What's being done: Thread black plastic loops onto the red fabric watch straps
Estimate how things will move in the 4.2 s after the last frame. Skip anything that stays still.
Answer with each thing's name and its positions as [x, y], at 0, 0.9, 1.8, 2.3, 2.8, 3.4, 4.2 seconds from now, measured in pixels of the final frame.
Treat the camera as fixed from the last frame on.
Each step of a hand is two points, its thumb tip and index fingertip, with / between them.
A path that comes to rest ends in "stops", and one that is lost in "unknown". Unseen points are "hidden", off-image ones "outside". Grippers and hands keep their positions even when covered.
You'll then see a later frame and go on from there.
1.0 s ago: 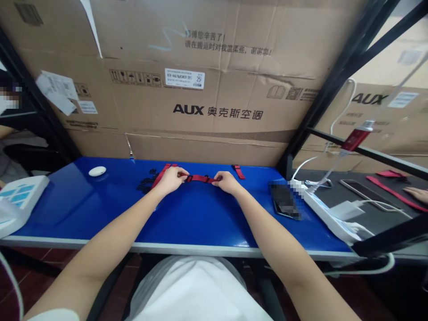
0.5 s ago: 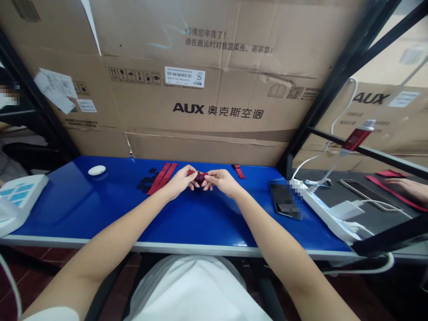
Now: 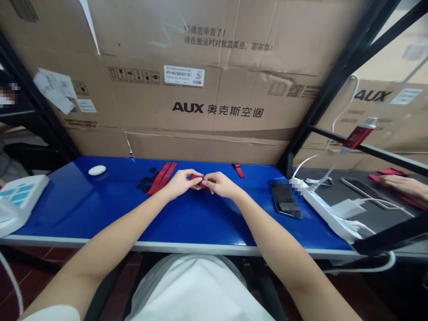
red fabric watch strap: [200, 183] [202, 182] [199, 179] [203, 176] [206, 177] [204, 182] [199, 174]
left hand: [205, 179]/[203, 176] [205, 184]/[208, 177] [204, 183]/[200, 175] [204, 182]/[199, 173] [203, 178]/[199, 174] [199, 183]/[198, 181] [198, 183]/[195, 173]
right hand: [203, 183]/[206, 189] [205, 182]/[207, 184] [204, 181]/[203, 173] [204, 182]/[202, 173] [201, 183]/[200, 174] [209, 185]/[206, 177] [202, 185]/[209, 171]

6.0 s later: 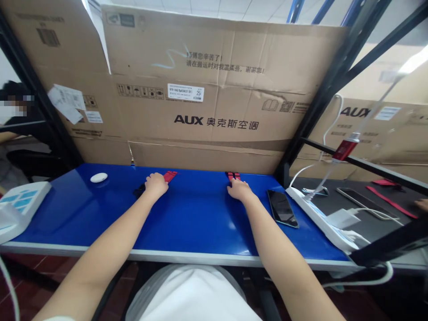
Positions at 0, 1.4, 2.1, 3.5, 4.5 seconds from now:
red fabric watch strap: [166, 181] [193, 197] [203, 193] [207, 189] [201, 189]
left hand: [168, 181]/[161, 178] [159, 173]/[154, 175] [198, 189]/[197, 185] [155, 182]/[156, 179] [197, 189]/[198, 185]
right hand: [228, 187]/[229, 182] [188, 201]/[191, 193] [203, 191]/[202, 194] [202, 185]/[204, 188] [201, 188]/[201, 188]

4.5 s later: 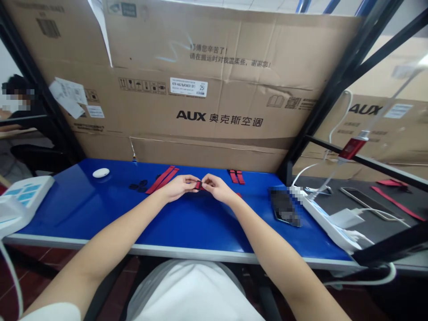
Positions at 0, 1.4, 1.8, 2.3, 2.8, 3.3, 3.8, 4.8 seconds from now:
left hand: [199, 185]/[199, 182] [200, 188]/[201, 184] [191, 178]/[188, 178] [203, 180]/[199, 178] [207, 186]/[205, 186] [205, 187]/[205, 176] [204, 189]/[205, 180] [202, 186]/[196, 178]
right hand: [203, 184]/[203, 185] [211, 187]/[208, 181] [210, 182]/[210, 180] [203, 183]/[206, 190] [205, 191]/[207, 196] [205, 181]/[207, 185] [205, 185]/[206, 185] [203, 186]/[201, 178]

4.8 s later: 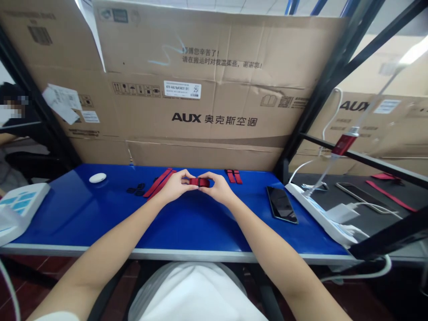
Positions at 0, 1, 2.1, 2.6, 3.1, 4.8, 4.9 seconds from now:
red fabric watch strap: [199, 182] [201, 188] [226, 177] stops
red fabric watch strap: [157, 182] [157, 182] [157, 182] [157, 182] [157, 182] [206, 193] [207, 195]
left hand: [199, 188]/[193, 180] [195, 193]/[194, 190] [195, 192]/[193, 182] [195, 192]/[193, 182] [195, 192]/[192, 182] [160, 176]/[153, 181] unknown

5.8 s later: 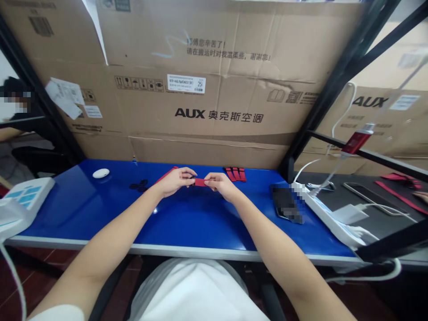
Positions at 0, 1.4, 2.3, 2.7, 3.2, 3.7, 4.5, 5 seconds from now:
red fabric watch strap: [203, 183] [198, 184] [212, 182] [206, 188] [207, 187] [207, 187] [204, 188] [202, 189]
black plastic loop: hidden hidden hidden [192, 182] [198, 184] [199, 186] stops

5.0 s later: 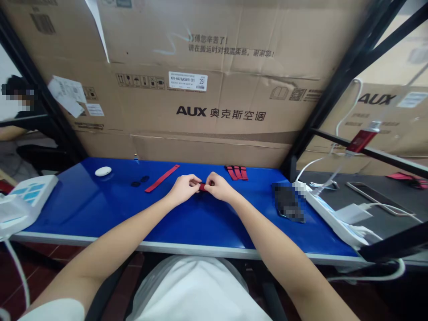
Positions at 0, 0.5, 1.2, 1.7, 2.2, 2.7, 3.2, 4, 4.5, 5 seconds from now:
red fabric watch strap: [203, 187] [206, 183] [198, 182] [197, 182] [198, 184] [198, 179] [197, 180] [202, 179] stops
black plastic loop: [200, 186] [200, 186] [191, 180] hidden hidden hidden hidden hidden hidden hidden
left hand: [200, 187]/[202, 183] [201, 184]/[202, 180] [193, 175]/[189, 177] [201, 178]/[199, 176] [205, 182]/[203, 181] [205, 183]/[203, 177] [205, 184]/[201, 178] [202, 184]/[199, 176] [202, 180]/[196, 177] [196, 181]/[194, 177]
right hand: [204, 186]/[208, 187] [210, 183]/[206, 177] [207, 182]/[206, 179] [203, 183]/[203, 187] [202, 187]/[203, 192] [203, 180]/[204, 183] [203, 181]/[205, 179] stops

